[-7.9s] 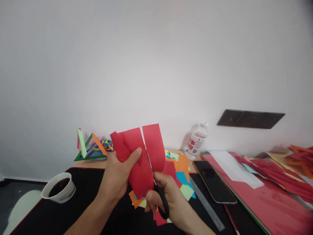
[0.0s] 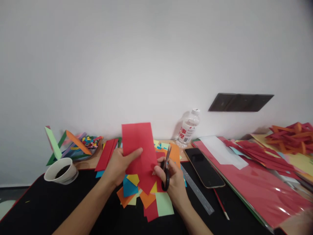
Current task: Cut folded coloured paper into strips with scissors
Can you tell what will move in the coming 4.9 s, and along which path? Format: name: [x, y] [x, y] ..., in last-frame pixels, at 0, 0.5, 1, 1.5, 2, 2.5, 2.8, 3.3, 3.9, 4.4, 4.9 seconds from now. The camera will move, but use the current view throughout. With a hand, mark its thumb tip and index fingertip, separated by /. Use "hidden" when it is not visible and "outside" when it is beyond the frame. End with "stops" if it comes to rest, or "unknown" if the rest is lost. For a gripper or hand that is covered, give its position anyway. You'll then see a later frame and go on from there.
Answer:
black-handled scissors: [166, 170] [165, 173] [150, 186] [148, 195] stops
folded red paper sheet: [140, 153] [139, 151] [121, 141] [133, 146] [134, 147] stops
left hand: [143, 148]/[142, 146] [145, 152]/[144, 151] [131, 140]/[129, 138] [142, 149]/[141, 148] [143, 150]/[142, 149] [143, 151]/[142, 150] stops
right hand: [153, 168]/[157, 164] [151, 171]/[156, 164] [139, 194]/[141, 181] [134, 215]/[136, 194] [132, 221]/[136, 195] [132, 223]/[136, 195] [133, 222]/[136, 195] [133, 222]/[136, 194] [132, 221]/[136, 194] [133, 220]/[137, 196] [132, 219]/[138, 198]

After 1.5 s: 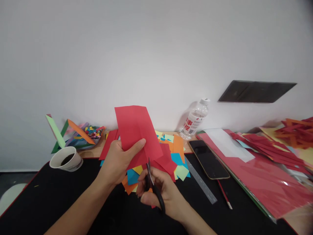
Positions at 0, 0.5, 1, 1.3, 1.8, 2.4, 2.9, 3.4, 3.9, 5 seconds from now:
left hand: [146, 140]/[145, 138] [148, 141]/[146, 139] [148, 141]/[147, 141] [147, 142]/[146, 141] [148, 142]/[146, 140] [147, 142]/[146, 143] [148, 142]/[146, 142] [148, 142]/[146, 142] [149, 145]/[148, 146] [149, 144]/[147, 146]
right hand: [139, 205]/[140, 184] [138, 210]/[140, 184] [138, 212]/[140, 184] [138, 211]/[141, 184] [138, 212]/[141, 184] [137, 210]/[141, 184] [138, 209]/[141, 185] [138, 208]/[142, 187] [139, 208]/[143, 185] [137, 203]/[142, 187]

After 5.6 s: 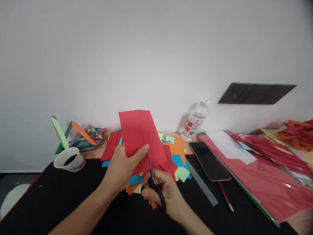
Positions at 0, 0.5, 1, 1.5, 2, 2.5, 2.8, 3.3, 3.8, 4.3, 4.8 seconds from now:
folded red paper sheet: [142, 140] [135, 144] [139, 148] [139, 148] [139, 148] [139, 148] [143, 151] [144, 153] [144, 153] [144, 153] [135, 143]
left hand: [149, 145]/[148, 148] [142, 139]/[140, 140] [146, 143]/[143, 144] [145, 143]/[143, 143] [145, 142]/[143, 143] [145, 143]/[142, 143] [149, 146]/[147, 144] [151, 147]/[148, 146] [151, 147]/[148, 146] [149, 144]/[147, 146] [143, 138]/[143, 143]
right hand: [138, 198]/[144, 187] [136, 204]/[142, 188] [136, 209]/[144, 191] [138, 207]/[142, 189] [136, 203]/[142, 190] [136, 201]/[142, 190] [136, 203]/[143, 197] [138, 196]/[146, 199] [138, 197]/[148, 200] [137, 196]/[147, 198] [138, 200]/[143, 185]

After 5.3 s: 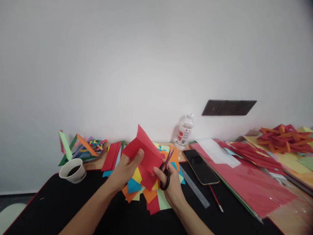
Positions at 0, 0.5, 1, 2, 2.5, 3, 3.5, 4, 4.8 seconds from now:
black-handled scissors: [165, 169] [163, 170] [172, 164] [144, 190] [146, 189] [148, 188] stops
folded red paper sheet: [144, 151] [138, 158] [145, 174] [128, 141] [132, 147] [136, 149] stops
left hand: [149, 150]/[150, 156] [131, 156]/[131, 145] [151, 170]/[152, 160] [134, 144]/[132, 140] [138, 145]/[136, 144] [142, 148]/[141, 148] [143, 149]/[141, 151] [142, 148]/[140, 150] [142, 148]/[140, 148]
right hand: [153, 167]/[156, 167] [151, 169]/[156, 165] [162, 160]/[166, 157] [132, 216]/[135, 190] [133, 213]/[136, 189] [136, 206]/[138, 187] [136, 207]/[138, 189] [135, 205]/[139, 190] [135, 201]/[140, 190]

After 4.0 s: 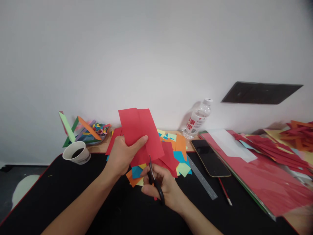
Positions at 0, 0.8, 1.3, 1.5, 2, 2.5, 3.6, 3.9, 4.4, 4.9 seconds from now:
folded red paper sheet: [141, 136] [140, 136] [140, 135] [140, 135] [140, 136] [145, 139] [145, 140] [143, 140] [143, 146] [146, 148]
right hand: [139, 197]/[142, 179] [139, 192]/[144, 179] [138, 190]/[145, 179] [139, 189]/[145, 179] [138, 187]/[145, 180] [139, 191]/[150, 181] [140, 184]/[145, 178] [139, 187]/[145, 180] [138, 200]/[148, 188] [139, 194]/[149, 190]

